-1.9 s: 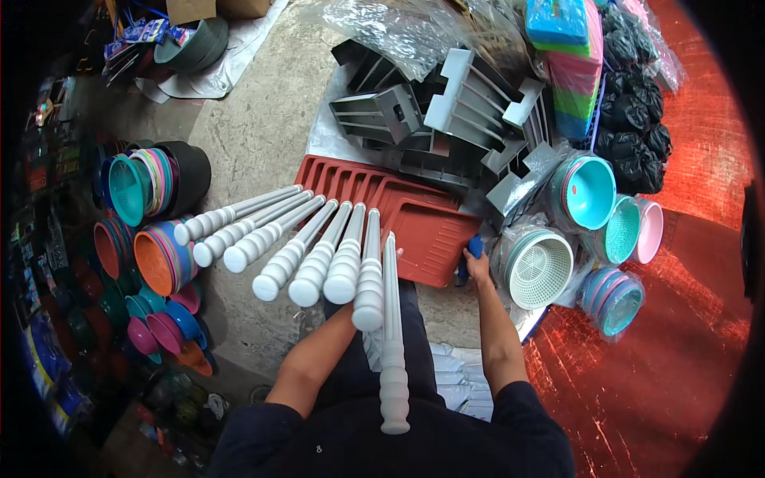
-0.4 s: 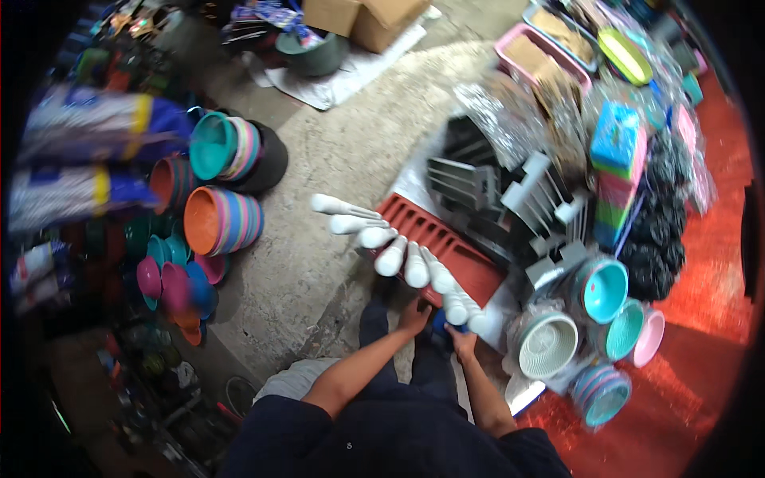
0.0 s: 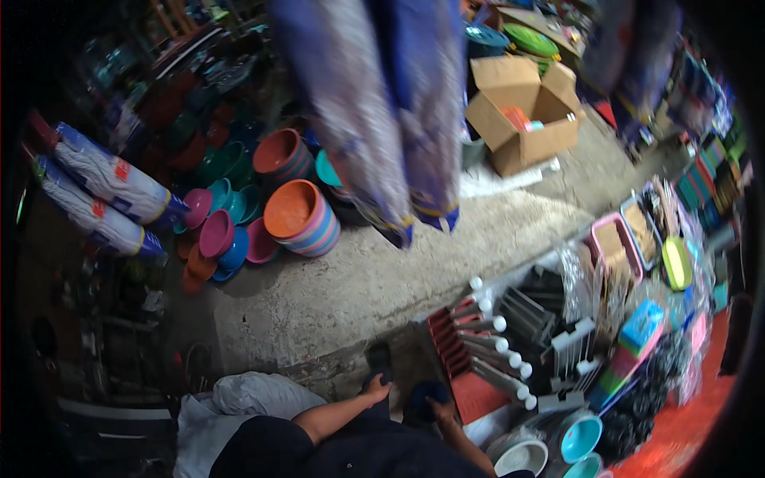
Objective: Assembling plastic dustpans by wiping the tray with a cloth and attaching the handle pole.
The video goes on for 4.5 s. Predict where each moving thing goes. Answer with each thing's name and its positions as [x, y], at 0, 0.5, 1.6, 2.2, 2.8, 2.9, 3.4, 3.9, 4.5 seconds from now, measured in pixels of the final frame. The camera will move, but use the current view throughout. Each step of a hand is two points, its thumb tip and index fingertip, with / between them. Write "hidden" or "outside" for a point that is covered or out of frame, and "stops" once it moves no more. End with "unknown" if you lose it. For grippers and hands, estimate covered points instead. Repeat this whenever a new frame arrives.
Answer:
blue and gray cloth: [426, 400] [389, 343] [366, 224] [421, 200] [473, 198] [487, 191] [528, 187] [573, 162] [574, 137]
left hand: [393, 384]/[382, 375] [377, 342]/[369, 337] [336, 228]/[340, 234] [390, 193]/[393, 200] [448, 176]/[448, 184] [459, 171]/[459, 178] [503, 160]/[503, 167] [543, 139]/[544, 145] [535, 136]/[534, 143]
right hand: [425, 399]/[437, 393] [390, 341]/[392, 338] [367, 225]/[369, 226] [420, 202]/[421, 207] [470, 201]/[472, 203] [484, 195]/[487, 197] [528, 189]/[527, 191] [573, 163]/[573, 166] [577, 138]/[576, 142]

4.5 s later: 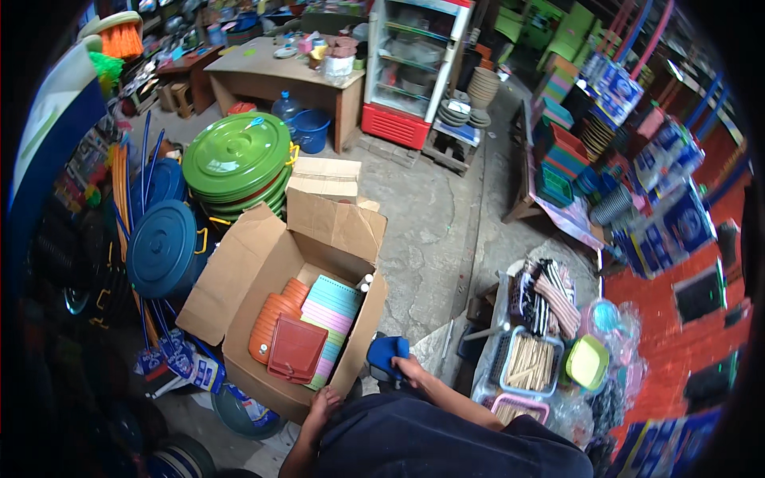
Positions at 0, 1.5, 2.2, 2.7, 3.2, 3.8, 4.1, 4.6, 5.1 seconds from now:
blue and gray cloth: [386, 356] [322, 328] [324, 321] [363, 306] [374, 251] [334, 326] [318, 304] [330, 281] [322, 266]
red dustpan tray: [295, 349] [295, 349] [303, 344] [323, 319] [330, 308] [347, 270] [342, 278] [356, 278] [345, 281]
left hand: [327, 386]/[331, 386] [309, 375]/[308, 381] [308, 381]/[305, 380] [317, 367]/[313, 361] [311, 365]/[307, 350] [336, 347]/[320, 320] [321, 362]/[306, 333] [317, 368]/[305, 332] [306, 361]/[299, 331]
right hand: [393, 364]/[393, 363] [326, 323]/[329, 324] [329, 318]/[331, 320] [372, 303]/[373, 305] [382, 259]/[381, 262] [369, 348]/[328, 328] [340, 330]/[313, 299] [342, 306]/[320, 270] [320, 301]/[300, 266]

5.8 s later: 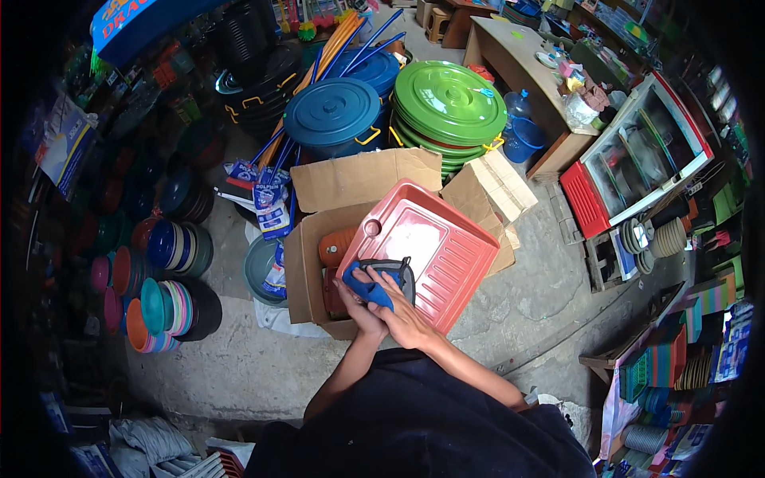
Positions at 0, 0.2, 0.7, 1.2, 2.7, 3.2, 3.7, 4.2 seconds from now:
blue and gray cloth: [379, 283] [363, 302] [394, 311] [394, 279] [447, 259] [396, 311] [434, 307] [494, 273]
red dustpan tray: [420, 258] [406, 257] [375, 240] [432, 272] [390, 264] [400, 261] [413, 289] [406, 283]
left hand: [335, 287]/[352, 270] [338, 294]/[344, 280] [285, 277]/[306, 247] [347, 299]/[360, 278] [322, 296]/[336, 270] [329, 290]/[345, 274] [356, 290]/[368, 273] [336, 289]/[351, 280]
right hand: [374, 311]/[359, 283] [371, 334]/[350, 301] [406, 346]/[378, 319] [388, 309]/[382, 280] [435, 284]/[441, 255] [402, 338]/[395, 317] [416, 324]/[418, 302] [483, 273]/[481, 266]

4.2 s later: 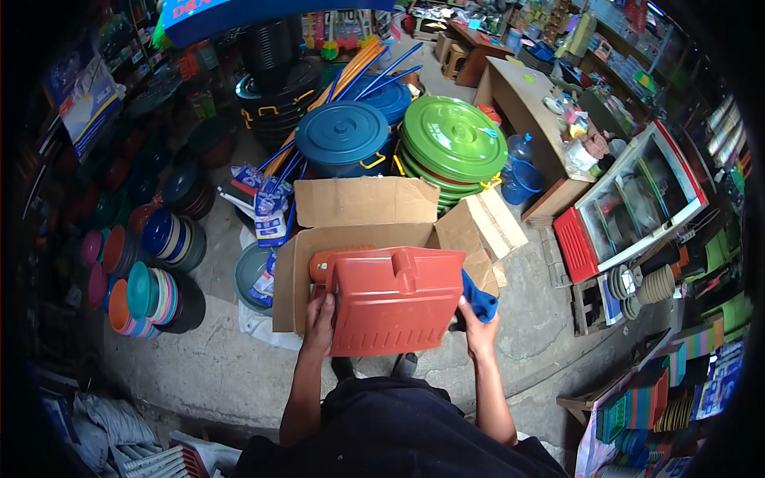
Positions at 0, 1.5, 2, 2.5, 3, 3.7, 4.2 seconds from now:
blue and gray cloth: [478, 301] [413, 322] [381, 323] [330, 310] [365, 245] [390, 275] [385, 352]
red dustpan tray: [393, 301] [424, 268] [376, 247] [381, 269] [316, 284] [322, 291] [361, 309]
left hand: [326, 297]/[342, 291] [369, 321]/[388, 301] [310, 294]/[331, 272] [298, 320]/[314, 293] [264, 315]/[280, 290] [280, 309]/[300, 294] [305, 302]/[319, 297]
right hand: [467, 300]/[467, 295] [386, 358]/[388, 321] [373, 360]/[357, 329] [315, 348]/[289, 308] [361, 263]/[360, 241] [381, 277]/[388, 268] [392, 357]/[390, 338]

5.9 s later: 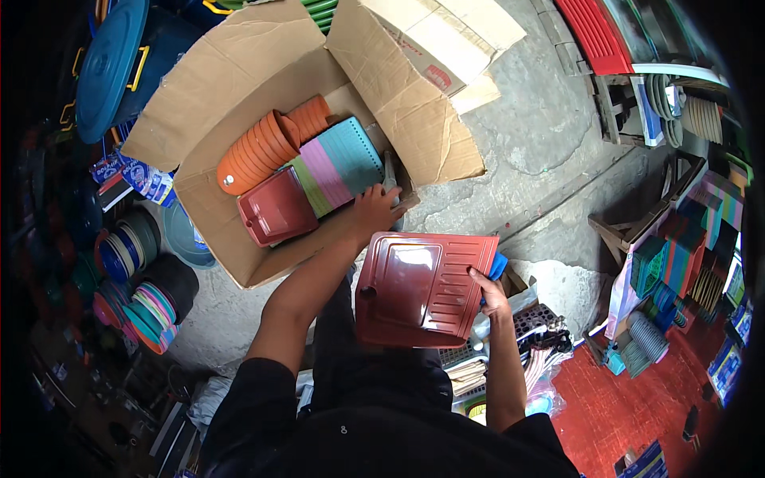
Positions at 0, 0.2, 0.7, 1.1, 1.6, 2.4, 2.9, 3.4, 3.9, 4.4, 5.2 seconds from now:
blue and gray cloth: [496, 268] [495, 269] [490, 271] [452, 261] [400, 263] [172, 404] [98, 410] [95, 445] [134, 476] hidden [129, 379]
red dustpan tray: [421, 289] [421, 289] [410, 294] [365, 301] [298, 342] [256, 388] [255, 406] [235, 376] [231, 427] [217, 405] [236, 388]
white handle pole: [391, 186] [388, 180] [344, 193] [206, 186] [60, 248] [35, 305] [33, 324] [78, 302] hidden outside [133, 418]
left hand: [403, 212]/[396, 193] [395, 208]/[393, 194] [312, 229]/[312, 232] [250, 303]/[255, 294] [215, 351]/[208, 321] [227, 374]/[187, 363] [229, 388]/[196, 372] [230, 372]/[198, 367] [216, 438]/[191, 412] [228, 421]/[202, 418] [224, 388]/[201, 384]
right hand: [471, 273]/[469, 263] [470, 273]/[468, 263] [461, 278]/[458, 265] [417, 279]/[417, 257] [360, 283]/[359, 249] [191, 406]/[155, 405] [122, 418]/[75, 389] unknown

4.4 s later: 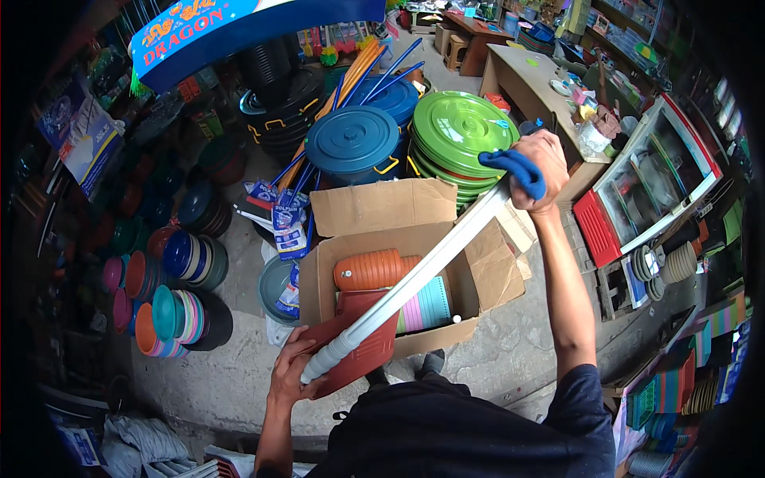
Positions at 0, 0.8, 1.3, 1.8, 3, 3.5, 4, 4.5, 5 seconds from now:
blue and gray cloth: [518, 171] [440, 236] [424, 316] [442, 361] [488, 361] [479, 347] [454, 351] [462, 351] [491, 328]
red dustpan tray: [348, 347] [369, 347] [365, 305] [357, 285] [386, 278] [392, 275] [430, 283] [456, 279] [454, 283]
white handle pole: [426, 268] [439, 239] [421, 297] [451, 356] [505, 372] [504, 354] [500, 383] [513, 379] [533, 353]
left hand: [331, 374]/[315, 354] [352, 346]/[340, 330] [319, 304]/[317, 294] [319, 297]/[313, 284] [359, 300]/[345, 274] [371, 291]/[358, 270] [419, 292]/[404, 270] [454, 290]/[436, 266] [457, 295]/[436, 266]
right hand: [513, 166]/[514, 152] [451, 214]/[454, 205] [423, 308]/[424, 282] [430, 366]/[421, 340] [470, 359]/[443, 337] [446, 356]/[436, 330] [436, 353]/[432, 333] [446, 346]/[448, 326] [469, 333]/[474, 313]

